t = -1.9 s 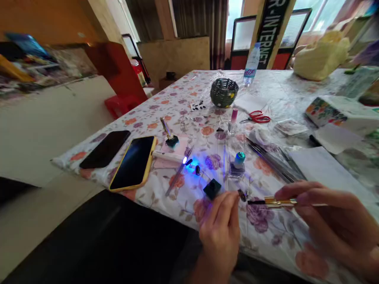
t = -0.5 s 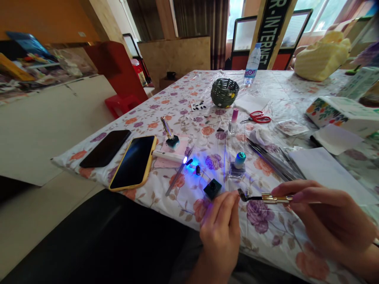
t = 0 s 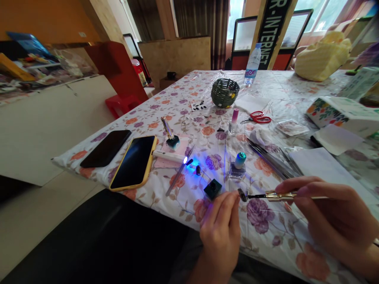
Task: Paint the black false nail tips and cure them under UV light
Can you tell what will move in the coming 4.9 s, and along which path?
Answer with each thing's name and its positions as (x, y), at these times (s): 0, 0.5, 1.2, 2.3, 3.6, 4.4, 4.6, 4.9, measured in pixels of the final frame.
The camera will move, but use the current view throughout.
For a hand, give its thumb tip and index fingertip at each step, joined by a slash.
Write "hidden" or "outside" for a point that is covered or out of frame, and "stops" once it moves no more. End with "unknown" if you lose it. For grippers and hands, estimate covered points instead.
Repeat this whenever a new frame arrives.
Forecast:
gold-handled nail polish brush: (280, 196) (280, 201) (292, 182) (281, 208) (277, 206) (285, 197) (279, 193) (281, 199)
right hand: (295, 206)/(302, 196) (296, 211)/(304, 202) (308, 191)/(317, 180) (295, 218)/(321, 216) (291, 216)/(309, 208) (297, 205)/(314, 196) (290, 205)/(302, 192) (294, 207)/(309, 199)

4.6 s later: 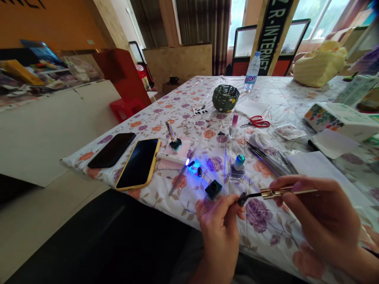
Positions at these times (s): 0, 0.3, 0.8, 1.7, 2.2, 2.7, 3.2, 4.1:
gold-handled nail polish brush: (275, 192) (277, 198) (275, 198) (280, 187) (278, 188) (284, 187) (283, 195) (277, 191)
right hand: (285, 204)/(295, 191) (289, 206)/(300, 196) (286, 207)/(298, 196) (294, 191)/(296, 183) (282, 193)/(291, 185) (289, 190)/(298, 184) (292, 198)/(303, 192) (283, 196)/(293, 191)

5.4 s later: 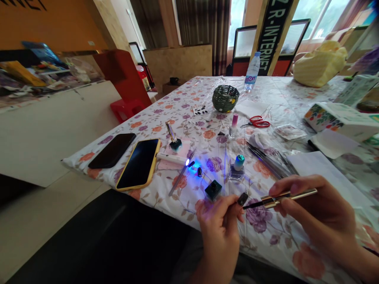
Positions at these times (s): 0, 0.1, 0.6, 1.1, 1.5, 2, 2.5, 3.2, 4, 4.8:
gold-handled nail polish brush: (277, 200) (275, 200) (283, 195) (281, 189) (273, 198) (274, 202) (279, 200) (274, 201) (280, 190) (287, 202)
black false nail tip on a stick: (243, 200) (243, 200) (244, 200) (245, 202) (246, 203) (247, 204) (248, 204) (249, 206) (248, 205) (252, 209)
left hand: (234, 206)/(244, 202) (233, 206)/(244, 202) (232, 207)/(243, 202) (231, 207)/(243, 203) (233, 206)/(244, 202) (232, 209)/(245, 202) (230, 212)/(245, 202) (233, 213)/(246, 203) (232, 212)/(246, 203) (238, 219)/(248, 206)
right hand: (282, 203)/(292, 195) (280, 206)/(289, 199) (288, 197)/(300, 191) (284, 191)/(293, 184) (277, 202)/(284, 193) (278, 206)/(286, 197) (283, 200)/(293, 188) (278, 205)/(286, 197) (283, 193)/(292, 184) (293, 208)/(317, 193)

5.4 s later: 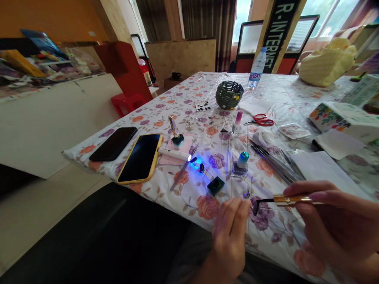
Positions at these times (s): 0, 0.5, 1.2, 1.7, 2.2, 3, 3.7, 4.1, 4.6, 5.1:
gold-handled nail polish brush: (289, 200) (290, 193) (284, 195) (286, 189) (284, 192) (282, 183) (278, 187) (285, 181) (289, 179) (288, 178)
black false nail tip on a stick: (256, 208) (256, 208) (256, 208) (256, 208) (255, 208) (245, 197) (242, 192) (240, 192) (244, 198) (232, 191)
left hand: (242, 217)/(251, 204) (241, 217)/(251, 204) (242, 218)/(252, 204) (241, 217)/(252, 205) (241, 216)/(251, 204) (233, 205)/(244, 200) (238, 202)/(241, 195) (246, 203)/(244, 202) (242, 207)/(246, 205) (233, 203)/(235, 199)
right hand: (298, 210)/(308, 200) (299, 203)/(320, 194) (283, 197)/(298, 180) (285, 190)/(303, 177) (283, 191)/(299, 178) (282, 185)/(295, 177) (282, 183)/(293, 176) (287, 176)/(297, 173) (293, 176)/(301, 172) (292, 175)/(302, 172)

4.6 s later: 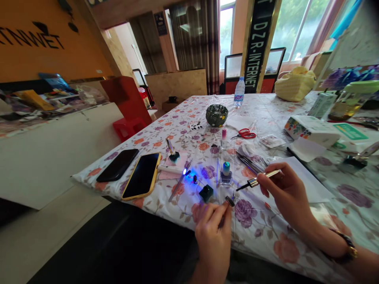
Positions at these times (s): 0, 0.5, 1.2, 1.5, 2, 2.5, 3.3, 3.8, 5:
gold-handled nail polish brush: (258, 180) (258, 179) (240, 176) (215, 174) (200, 178) (201, 179) (212, 167) (253, 173) (213, 178)
black false nail tip on a stick: (230, 201) (222, 197) stops
left hand: (228, 208)/(231, 206) (222, 207)/(224, 203) (223, 207)/(222, 197) (225, 215)/(225, 206) (231, 214)/(230, 206) (232, 209)/(231, 200) (231, 204)/(231, 199) (236, 207)/(237, 200) (209, 221)/(207, 213)
right hand: (258, 176)/(266, 174) (259, 176)/(267, 173) (241, 179)/(248, 168) (212, 177)/(215, 168) (196, 190)/(191, 183) (196, 183)/(196, 181) (212, 164)/(214, 161) (259, 160)/(256, 159) (217, 181)/(217, 173)

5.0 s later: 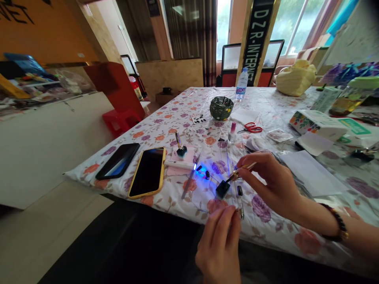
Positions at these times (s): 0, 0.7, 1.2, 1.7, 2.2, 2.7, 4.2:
gold-handled nail polish brush: (238, 173) (239, 165) (243, 162) (241, 164) (243, 171) (248, 165) (281, 177)
translucent false nail tip on a stick: hidden (227, 208) (234, 206) (232, 204) (232, 204) (236, 201) (259, 192)
left hand: (234, 217)/(233, 210) (226, 211)/(227, 204) (229, 211)/(230, 205) (228, 210)/(228, 204) (227, 211)/(229, 204) (232, 207)/(234, 201) (255, 199)/(258, 191)
right hand: (242, 177)/(244, 167) (240, 164)/(240, 155) (245, 158)/(247, 152) (245, 161)/(246, 155) (247, 169)/(250, 165) (255, 161)/(257, 157) (291, 175)/(292, 167)

